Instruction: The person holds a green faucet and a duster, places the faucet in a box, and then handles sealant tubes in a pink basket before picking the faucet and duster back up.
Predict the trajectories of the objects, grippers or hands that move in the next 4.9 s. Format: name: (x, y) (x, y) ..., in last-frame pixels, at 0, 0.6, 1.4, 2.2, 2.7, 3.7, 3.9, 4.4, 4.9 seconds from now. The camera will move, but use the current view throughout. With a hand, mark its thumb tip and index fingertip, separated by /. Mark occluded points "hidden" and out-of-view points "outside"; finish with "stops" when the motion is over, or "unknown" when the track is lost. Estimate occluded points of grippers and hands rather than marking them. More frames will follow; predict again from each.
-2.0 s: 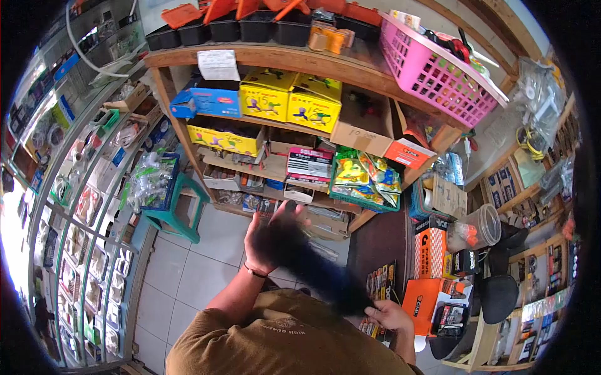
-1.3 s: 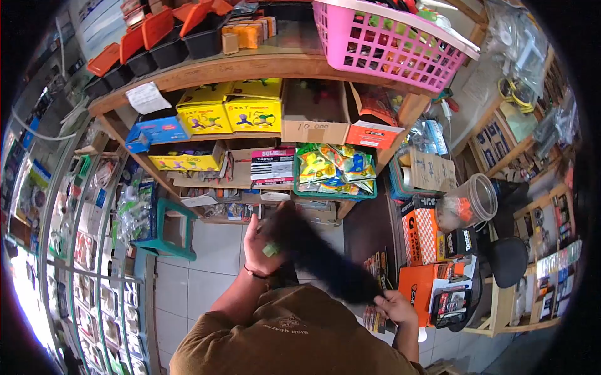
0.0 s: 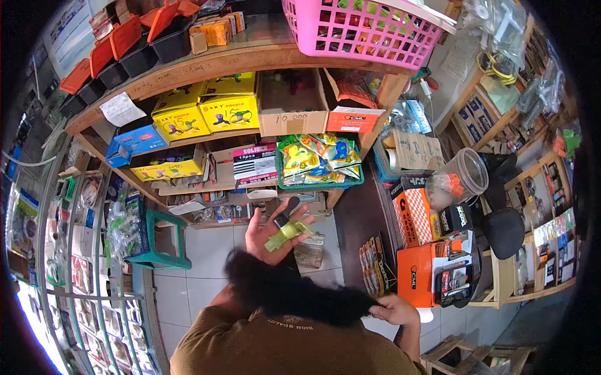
green plastic faucet with black part: (284, 232) (298, 228) (292, 237) (290, 233) (296, 228) (275, 250) (270, 254) (283, 238) hidden
blue and black feather duster: (302, 296) (313, 284) (346, 247) (355, 233) (311, 281) (332, 255) (326, 262) (307, 280) (309, 269)
left hand: (255, 207)/(293, 198) (268, 208)/(302, 201) (267, 207)/(304, 199) (258, 208)/(295, 199) (259, 211)/(296, 204) (248, 219)/(284, 209) (249, 218)/(284, 207) (244, 218)/(284, 207) (261, 223)/(278, 207)
right hand: (371, 306)/(376, 313) (372, 306)/(376, 314) (379, 302)/(382, 312) (382, 289)/(382, 302) (370, 307)/(374, 318) (367, 309)/(370, 317) (369, 307)/(372, 316) (363, 310)/(371, 316) (368, 303)/(375, 314)

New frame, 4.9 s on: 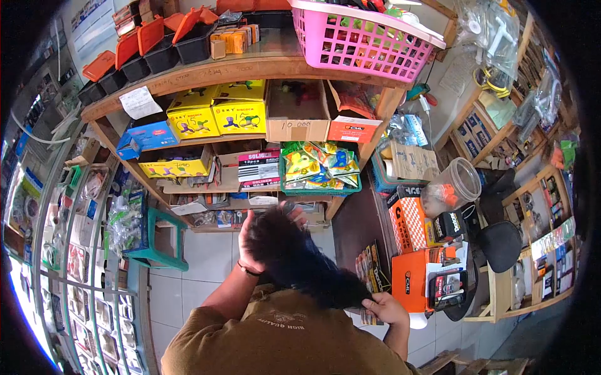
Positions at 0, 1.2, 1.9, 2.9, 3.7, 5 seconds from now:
green plastic faucet with black part: hidden hidden hidden (282, 229) (273, 242) (287, 230)
blue and black feather duster: (305, 265) (309, 272) (308, 263) (299, 296) (323, 253) (302, 286)
left hand: (263, 215)/(280, 199) (245, 215)/(279, 208) (247, 215)/(281, 208) (253, 205)/(288, 198) (258, 203)/(292, 194) (255, 209)/(293, 202)

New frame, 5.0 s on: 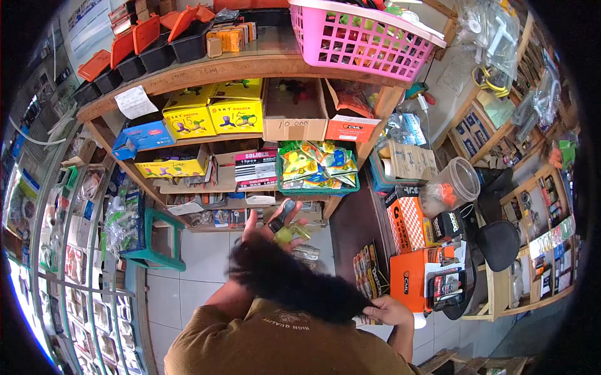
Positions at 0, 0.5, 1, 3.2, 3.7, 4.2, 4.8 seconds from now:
green plastic faucet with black part: (285, 232) (278, 238) (284, 233) (287, 232) (274, 245) (263, 251) (269, 243)
blue and black feather duster: (300, 287) (333, 242) (303, 289) (301, 289) (326, 249) (314, 257) (314, 260)
right hand: (363, 311)/(369, 318) (372, 297)/(374, 307) (365, 308)/(370, 316) (366, 308)/(371, 315) (368, 301)/(373, 311) stops

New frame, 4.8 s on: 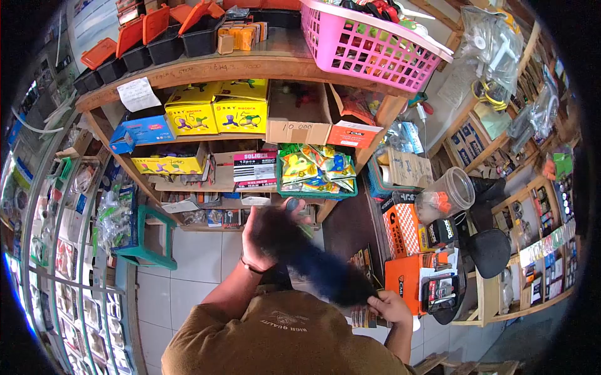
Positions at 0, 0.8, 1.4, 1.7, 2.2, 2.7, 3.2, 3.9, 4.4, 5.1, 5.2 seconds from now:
green plastic faucet with black part: (274, 245) (283, 234) (272, 241) (266, 244) (287, 223) (278, 230) (273, 240) hidden hidden (290, 241) (286, 240)
blue and black feather duster: (315, 262) (294, 296) (308, 261) (315, 250) (303, 272) (293, 284) (327, 237) (309, 263) (302, 268) (328, 217) (335, 211)
left hand: (253, 206)/(292, 202) (250, 210)/(289, 201) (241, 205)/(282, 198) (246, 203)/(285, 195) (253, 198)/(294, 192) (243, 206)/(281, 200) (245, 209)/(279, 204) (247, 209)/(283, 203) (249, 205)/(284, 198) (277, 231)/(286, 226) (275, 233)/(281, 226)
right hand: (366, 301)/(370, 311) (358, 310)/(362, 315) (363, 294)/(369, 305) (363, 291)/(368, 302) (363, 293)/(371, 302) (357, 297)/(364, 307) (364, 290)/(367, 302) (365, 292)/(372, 303) (363, 297)/(370, 307) (347, 276)/(341, 280) (347, 278)/(340, 276)

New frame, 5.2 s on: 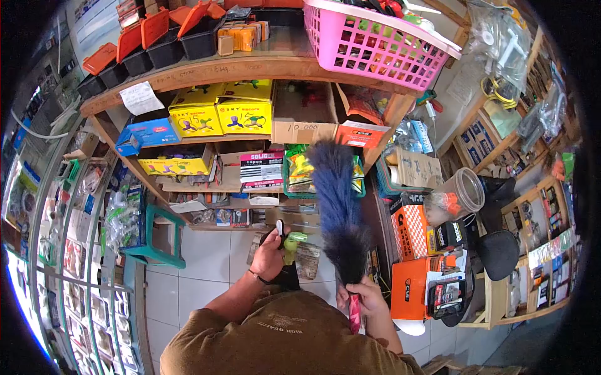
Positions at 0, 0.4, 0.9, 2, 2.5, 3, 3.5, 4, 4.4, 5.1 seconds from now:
green plastic faucet with black part: (291, 243) (270, 238) hidden (221, 209) (176, 214) (172, 212) (188, 220) (182, 237) (182, 218) (171, 233)
blue and black feather duster: (340, 214) (302, 218) (275, 244) (297, 232) (237, 238) (238, 247) (208, 275) (234, 256) (216, 268) (231, 248)
left hand: (279, 235)/(286, 228) (242, 218)/(267, 218) (213, 192)/(244, 169) (180, 198)/(223, 178) (148, 202)/(180, 182) (144, 202)/(180, 178) (152, 214)/(189, 191) (154, 215)/(185, 194) (147, 215)/(181, 193) (146, 214)/(179, 194)
right hand: (350, 283)/(344, 281) (331, 293)/(321, 286) (323, 307)/(318, 302) (318, 311)/(319, 320) (260, 321)/(260, 324) (263, 328)/(266, 333) (259, 332)/(265, 340) (262, 328)/(266, 336) (262, 331)/(266, 336) (256, 328)/(259, 335)

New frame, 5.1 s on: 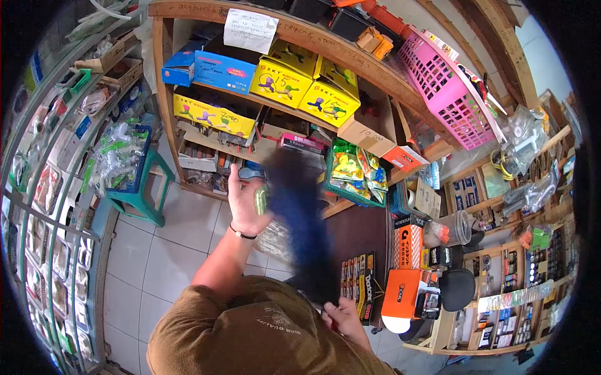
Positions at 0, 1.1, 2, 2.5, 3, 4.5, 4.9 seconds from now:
blue and black feather duster: (305, 225) (306, 226) (308, 222) (315, 223) (324, 221) (305, 228) (292, 236)

